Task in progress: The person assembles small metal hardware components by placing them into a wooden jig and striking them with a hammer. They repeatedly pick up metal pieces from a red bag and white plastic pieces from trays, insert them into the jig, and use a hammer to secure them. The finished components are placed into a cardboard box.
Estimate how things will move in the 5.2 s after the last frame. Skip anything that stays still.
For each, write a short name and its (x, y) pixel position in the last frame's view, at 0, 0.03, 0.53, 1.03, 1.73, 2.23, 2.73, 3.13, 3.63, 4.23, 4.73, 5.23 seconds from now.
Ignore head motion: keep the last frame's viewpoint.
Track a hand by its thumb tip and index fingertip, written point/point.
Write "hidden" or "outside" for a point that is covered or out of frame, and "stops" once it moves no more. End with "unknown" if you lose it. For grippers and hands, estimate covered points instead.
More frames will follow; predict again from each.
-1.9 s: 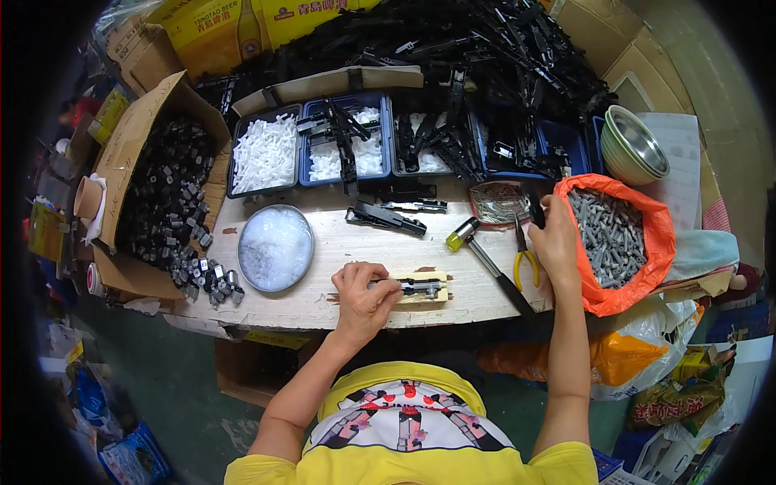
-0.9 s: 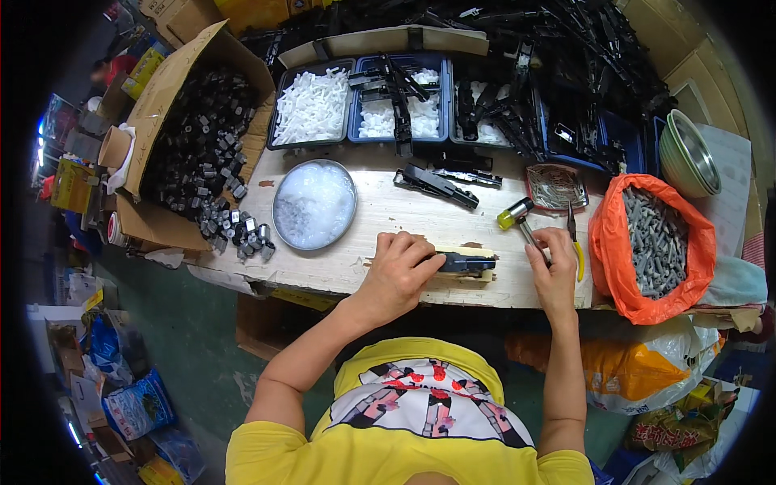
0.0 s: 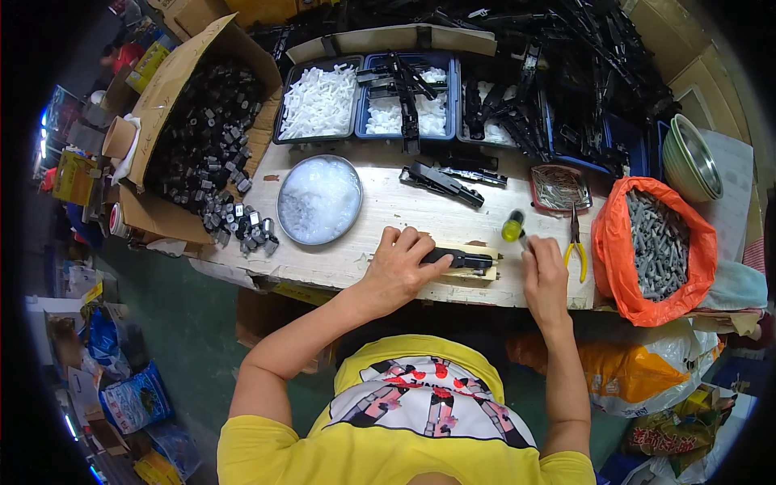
yellow-tipped hammer: (537, 262) (536, 265) (525, 295) (526, 299) (486, 260) (536, 264) stops
yellow-handled pliers: (575, 242) (575, 242) (575, 242) (575, 242) (575, 242) (575, 242) (578, 245) (482, 268) (455, 282) (420, 294) (574, 234) (572, 238)
black plastic casing cover: (456, 258) (455, 259) (457, 258) (450, 256) (437, 255) (450, 259) (437, 240) (414, 270) (402, 273) hidden hidden hidden
black casing with fitted mechanism: (460, 264) (460, 264) hidden hidden hidden (449, 265) (440, 243) (414, 274) (401, 277) hidden hidden hidden
wooden jig: (460, 264) (460, 264) (460, 264) (460, 264) (437, 260) (454, 262) stops
left hand: (418, 270)/(448, 258) (419, 270)/(449, 258) (426, 273)/(451, 259) (416, 260)/(441, 242) (408, 269)/(391, 223) (431, 273)/(435, 232) (428, 231)/(435, 207) (431, 257)/(437, 233) (427, 267)/(424, 248) (351, 312)/(360, 311) (290, 240)/(274, 235) (290, 264)/(289, 252)
right hand: (526, 254)/(530, 237) (523, 259)/(526, 243) (497, 280)/(501, 268) (496, 283)/(506, 282) (445, 244)/(456, 244) (520, 241)/(523, 236) (570, 252)/(579, 252) (478, 285)/(487, 279) (455, 296)/(465, 282) (425, 309)/(439, 296) (569, 239)/(580, 241) (452, 192)/(456, 174)

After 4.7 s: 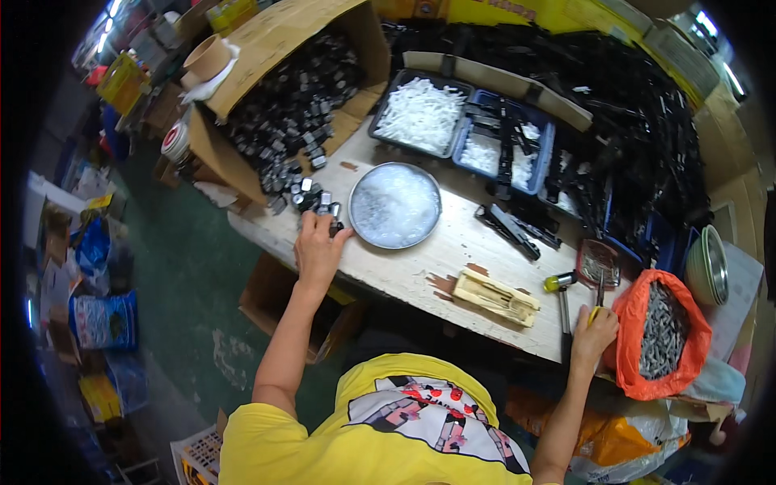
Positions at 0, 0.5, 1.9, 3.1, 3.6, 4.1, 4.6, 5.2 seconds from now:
black plastic casing half: (512, 230) (521, 234) (496, 295) stops
small metal cap: (323, 218) hidden (437, 261) (479, 288) stops
small white plastic piece: hidden hidden hidden hidden hidden (481, 142) (495, 191) (513, 271)
left hand: (347, 232)/(332, 221) (341, 254)/(346, 243) (433, 263)/(434, 255) (474, 281)/(468, 275) (481, 167)/(469, 160) (482, 150)/(482, 142) (477, 141)/(477, 137) (504, 270)/(509, 260)
right hand: (590, 310)/(598, 314) (512, 240)/(521, 225) (470, 309)/(472, 282) (493, 298)/(491, 286) (584, 271)/(587, 269) (586, 268)/(587, 265) (594, 271)/(595, 265) (523, 278)/(529, 275)

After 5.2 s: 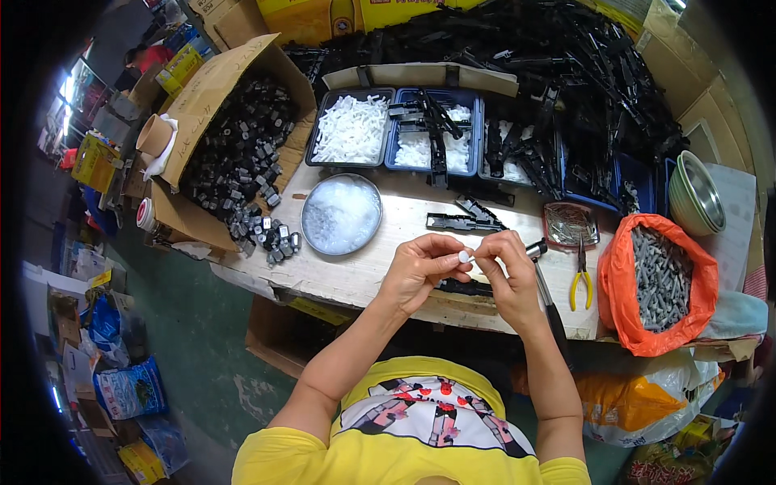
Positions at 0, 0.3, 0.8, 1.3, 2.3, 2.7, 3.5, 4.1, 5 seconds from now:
small white plastic piece: (464, 256) (464, 260) (449, 268) (445, 281) hidden hidden hidden hidden hidden
left hand: (455, 257)/(459, 246) (458, 262)/(462, 250) (445, 276)/(449, 260) (438, 281)/(444, 265) (515, 172)/(515, 169) (512, 159)/(512, 160) (472, 269)/(481, 261) (454, 268)/(460, 262) (450, 294)/(454, 279)
right hand: (475, 260)/(480, 256) (469, 259)/(471, 257) (455, 271)/(457, 265) (458, 283)/(457, 280) (557, 235)/(559, 227) (561, 231)/(562, 228) (485, 257)/(488, 256) (472, 275)/(472, 267) (471, 296)/(464, 287)

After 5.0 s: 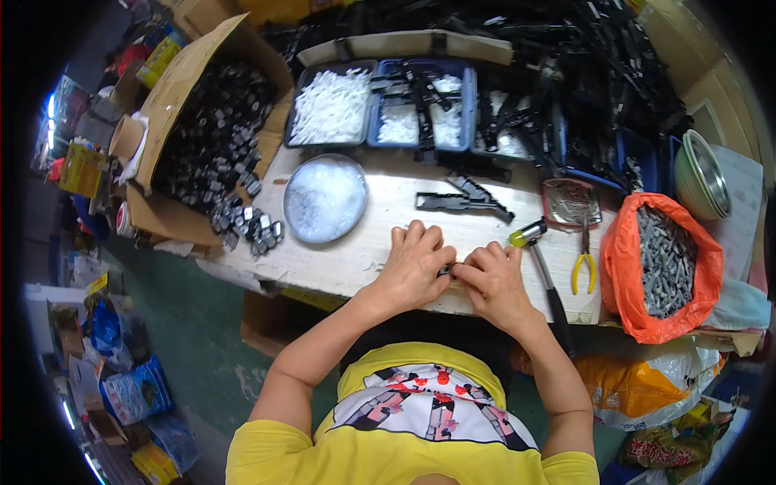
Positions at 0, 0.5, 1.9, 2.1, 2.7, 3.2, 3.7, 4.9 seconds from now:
black plastic casing half: (451, 272) (468, 272) (468, 272) (468, 272) (468, 272) (468, 272) (468, 272) (453, 270)
small white plastic piece: hidden hidden (570, 158) (533, 222) (474, 247) (471, 255) (471, 263) hidden
thin metal spring: hidden hidden hidden (550, 219) (492, 245) (479, 253) (478, 260) hidden
left hand: (443, 279)/(447, 263) (552, 161)/(554, 160) (568, 159)/(562, 159) (532, 218)/(533, 223) (468, 247)/(486, 241) (458, 256)/(469, 246) (460, 266)/(465, 257) (446, 278)/(446, 273)
right hand: (466, 281)/(458, 272) (563, 211)/(561, 209) (579, 209)/(580, 205) (557, 223)/(559, 217) (504, 250)/(501, 245) (486, 256)/(483, 251) (482, 259)/(480, 250) (463, 279)/(464, 275)

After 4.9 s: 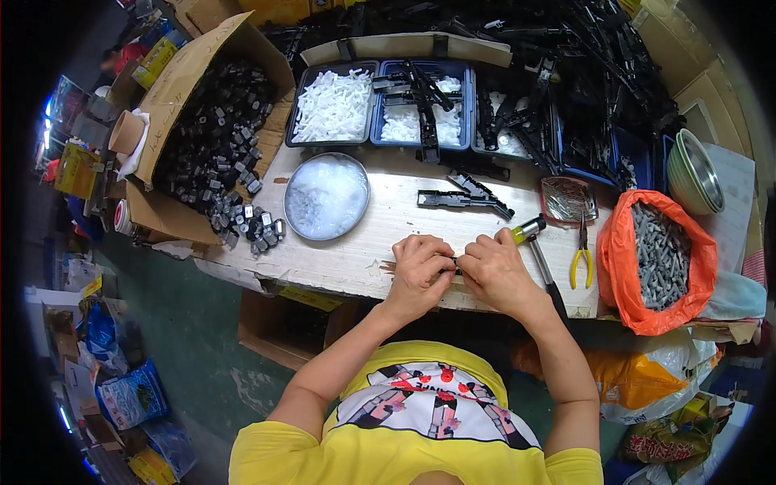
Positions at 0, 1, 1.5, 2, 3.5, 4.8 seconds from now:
white plastic rod: hidden hidden hidden (310, 94) (293, 197) hidden
grey cylindrical piece: hidden hidden hidden hidden (592, 233) (465, 270)
left hand: (449, 274)/(449, 269) (423, 227)/(423, 208) (324, 105)/(319, 101) (307, 84)/(308, 86) (288, 196)/(286, 189) (445, 273)/(448, 265)
right hand: (465, 275)/(467, 271) (642, 273)/(651, 260) (646, 270)/(650, 258) (663, 259)/(663, 257) (594, 246)/(593, 233) (479, 272)/(469, 269)

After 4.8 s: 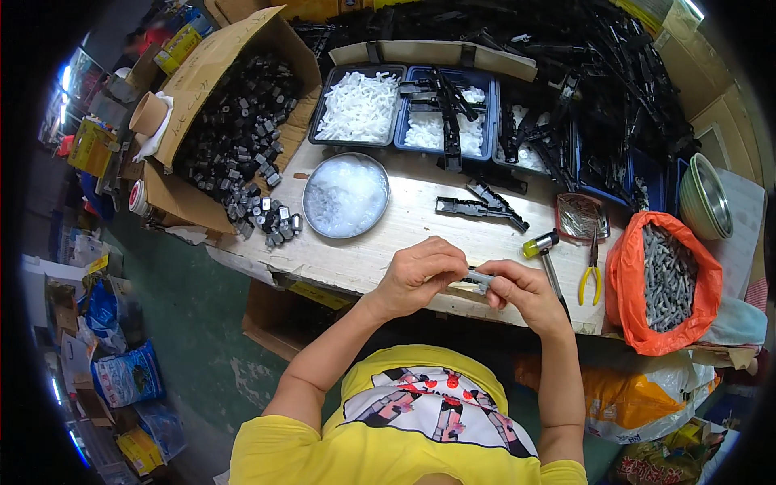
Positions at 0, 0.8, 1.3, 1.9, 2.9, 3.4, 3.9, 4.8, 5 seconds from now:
yellow-tipped hammer: (553, 281) (553, 281) (553, 281) (553, 281) (553, 281) (556, 287) (545, 330) (511, 276) (508, 280)
black plastic casing half: hidden (474, 276) (475, 276) (478, 278) (459, 274) (480, 281) hidden hidden hidden
black plastic casing cover: (472, 209) (472, 209) (472, 209) (473, 205) (461, 270) (479, 275) (480, 275) (462, 272) (462, 272)
grey cylindrical piece: (479, 279) (493, 281) (492, 280) (495, 284) hidden hidden hidden hidden hidden
left hand: (458, 280)/(463, 273) (468, 282)/(474, 261) (466, 284)/(470, 280) (466, 285)/(471, 278) (431, 281)/(432, 259) (432, 282)/(471, 278) (435, 283)/(472, 278) (433, 281)/(425, 234) (433, 286)/(431, 237)
right hand: (491, 282)/(481, 278) (509, 283)/(510, 283) (506, 279)/(514, 282) (481, 215)/(471, 199) (458, 283)/(459, 260) (545, 277)/(548, 262) (517, 303)/(524, 294) (472, 249)/(479, 249) (477, 253)/(479, 254)

